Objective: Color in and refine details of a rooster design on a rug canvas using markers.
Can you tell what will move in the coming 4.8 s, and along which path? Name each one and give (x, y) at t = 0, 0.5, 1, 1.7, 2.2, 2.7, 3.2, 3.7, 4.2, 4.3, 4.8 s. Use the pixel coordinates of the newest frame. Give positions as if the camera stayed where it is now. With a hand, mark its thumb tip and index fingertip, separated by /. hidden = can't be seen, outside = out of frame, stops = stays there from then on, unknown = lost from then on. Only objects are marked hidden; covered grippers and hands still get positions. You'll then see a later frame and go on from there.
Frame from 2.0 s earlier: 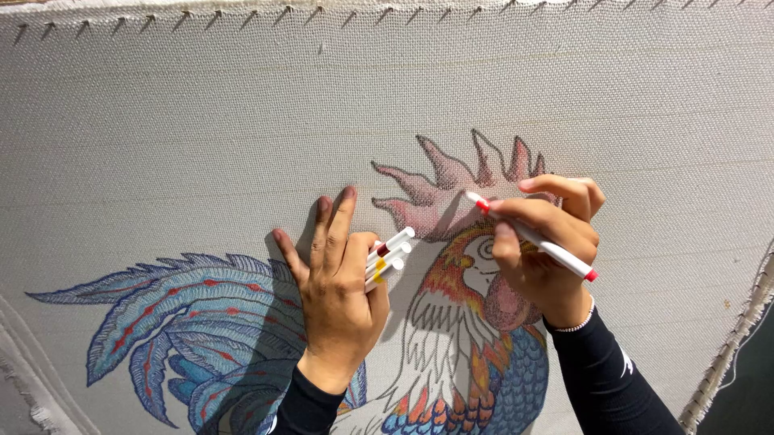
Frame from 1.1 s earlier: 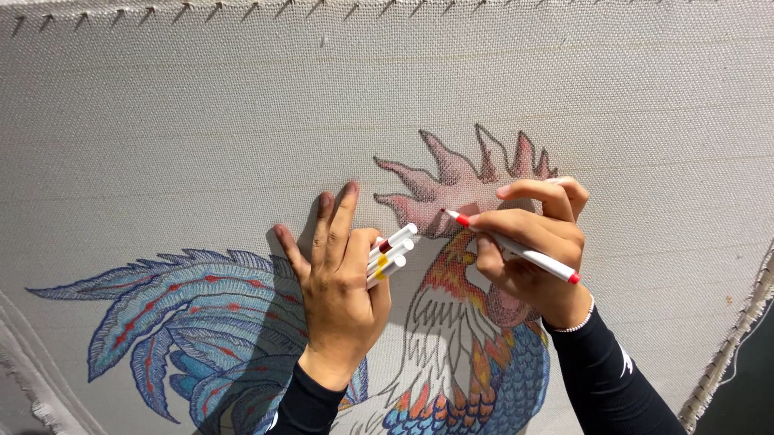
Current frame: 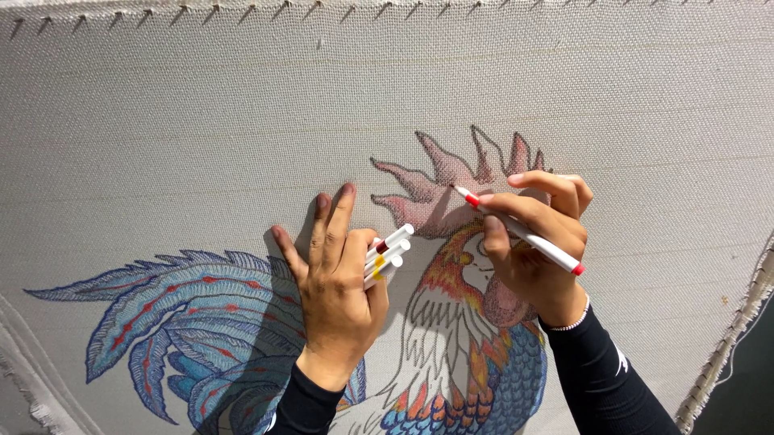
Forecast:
white marker with red ends: (520, 230) (525, 236) (518, 235) (525, 240) (530, 229) (534, 228) (538, 228) (533, 226) (528, 228) (522, 231) (504, 234)
right hand: (488, 213)/(487, 204) (493, 222)/(489, 213) (486, 220)/(485, 210) (495, 229)/(489, 219) (501, 212)/(499, 203) (507, 211)/(503, 202) (508, 211)/(504, 204) (503, 210)/(498, 203) (497, 209)/(496, 202) (490, 213)/(486, 207) (474, 219)/(470, 210)

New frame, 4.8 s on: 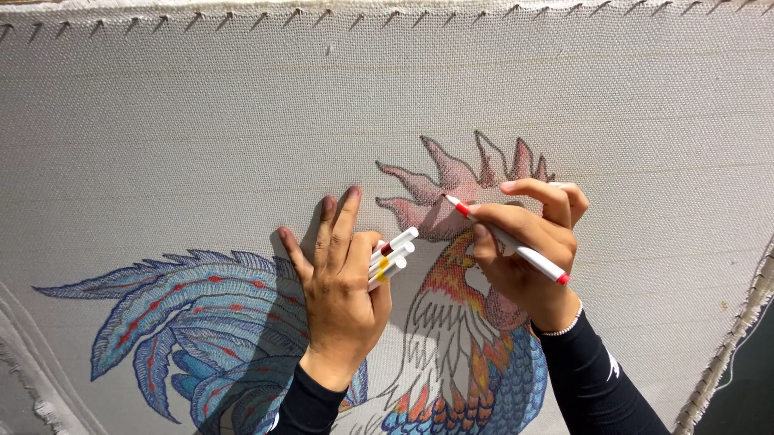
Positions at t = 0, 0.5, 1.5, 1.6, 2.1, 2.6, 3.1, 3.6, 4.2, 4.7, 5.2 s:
white marker with red ends: (508, 238) (507, 235) (535, 239) (535, 242) (534, 248) (542, 241) (546, 239) (549, 236) (556, 243) (557, 228) (547, 187)
bunch of white markers: (389, 259) (388, 258) (457, 323) (454, 317) (450, 306) stops
left hand: (378, 263)/(381, 251) (376, 266)/(381, 248) (449, 305)/(439, 290) (447, 307)/(438, 287) (441, 300)/(439, 287) stops
right hand: (478, 223)/(474, 214) (477, 221)/(473, 210) (497, 232)/(502, 219) (498, 237)/(504, 224) (489, 252)/(499, 229) (504, 234)/(511, 222) (512, 232)/(515, 216) (516, 226)/(516, 214) (521, 234)/(523, 222) (524, 216)/(523, 206) (513, 186)/(513, 170)

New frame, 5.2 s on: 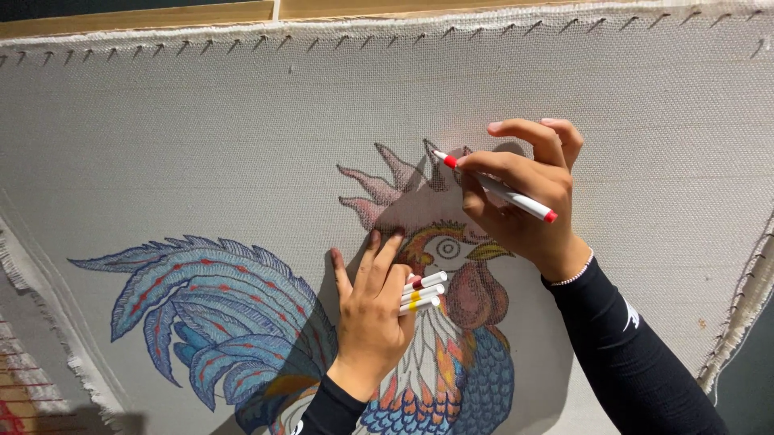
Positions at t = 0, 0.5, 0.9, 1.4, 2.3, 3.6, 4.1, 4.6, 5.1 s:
white marker with red ends: (496, 185) (491, 181) (496, 183) (497, 186) (501, 195) (509, 199) (508, 207) (503, 208) (503, 210)
right hand: (467, 184)/(464, 169) (459, 182)/(459, 163) (467, 180)/(463, 167) (468, 183)/(466, 171) (473, 192)/(470, 183) (481, 191)/(479, 183) (479, 197)/(478, 187) (474, 198)/(472, 187) (471, 203)/(473, 192)

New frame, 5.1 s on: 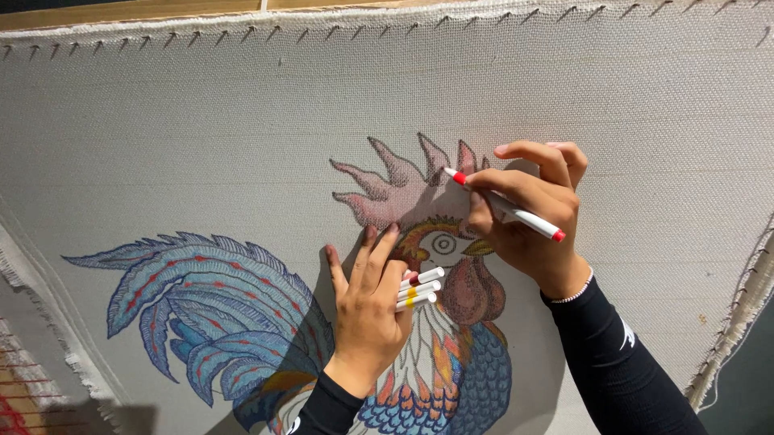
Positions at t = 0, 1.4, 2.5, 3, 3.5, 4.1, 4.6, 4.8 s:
white marker with red ends: (504, 203) (502, 241) (512, 232) (510, 222) (516, 230) (526, 223) (528, 231) (532, 228)
right hand: (471, 196)/(473, 184) (469, 234)/(470, 218) (484, 226)/(482, 214) (482, 213)/(478, 202) (489, 225)/(486, 215) (497, 212)/(493, 203) (499, 227)/(495, 219) (503, 221)/(499, 213)

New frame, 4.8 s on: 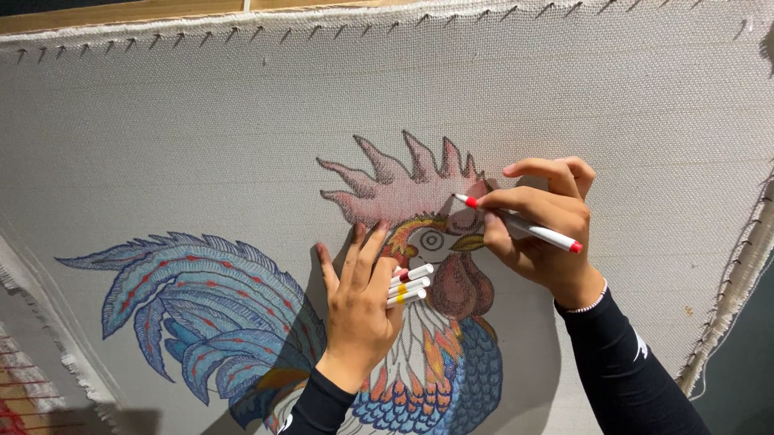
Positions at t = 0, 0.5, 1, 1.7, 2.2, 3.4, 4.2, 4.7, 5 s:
white marker with red ends: (519, 222) (524, 198) (522, 212) (509, 221) (503, 222) (469, 230) (538, 235) (510, 241) (514, 241)
bunch of white markers: (408, 285) (408, 285) (407, 285) (409, 286) (410, 287) (411, 290) (415, 297) (479, 320) (479, 314)
left hand: (401, 285)/(397, 271) (398, 287)/(396, 271) (399, 284)/(396, 272) (401, 286)/(398, 270) (400, 286)/(397, 270) (400, 288)/(398, 273) (404, 288)/(400, 280) (465, 299)/(454, 285) (464, 301)/(457, 281)
right hand: (490, 216)/(486, 209) (494, 191)/(490, 181) (494, 206)/(488, 198) (480, 210)/(478, 201) (475, 211)/(474, 200) (440, 222)/(440, 209) (511, 220)/(510, 206) (484, 235)/(482, 222) (484, 237)/(484, 224)

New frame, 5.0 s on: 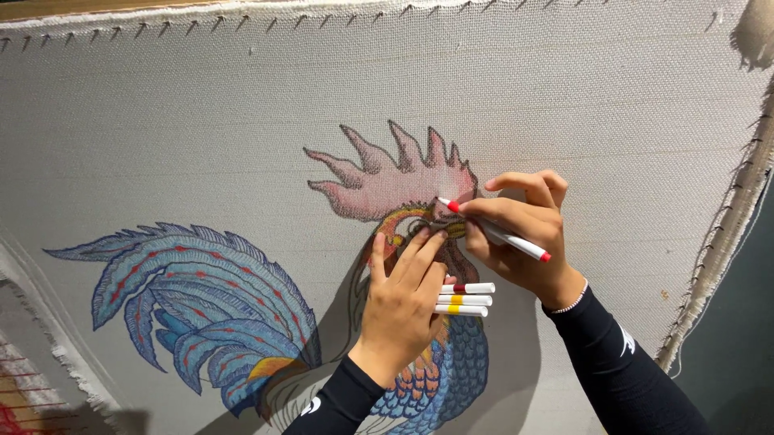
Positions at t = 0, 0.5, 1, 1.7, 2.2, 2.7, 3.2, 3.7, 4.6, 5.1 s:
white marker with red ends: (495, 228) (499, 216) (494, 216) (500, 202) (503, 215) (502, 218) (504, 220) (510, 222) (509, 225) (509, 217)
right hand: (467, 225)/(467, 212) (472, 210)/(470, 198) (468, 214)/(466, 199) (471, 193)/(471, 182) (475, 204)/(474, 195) (475, 207)/(474, 198) (478, 209)/(477, 198) (483, 210)/(482, 202) (485, 217)/(480, 205) (482, 208)/(479, 198)

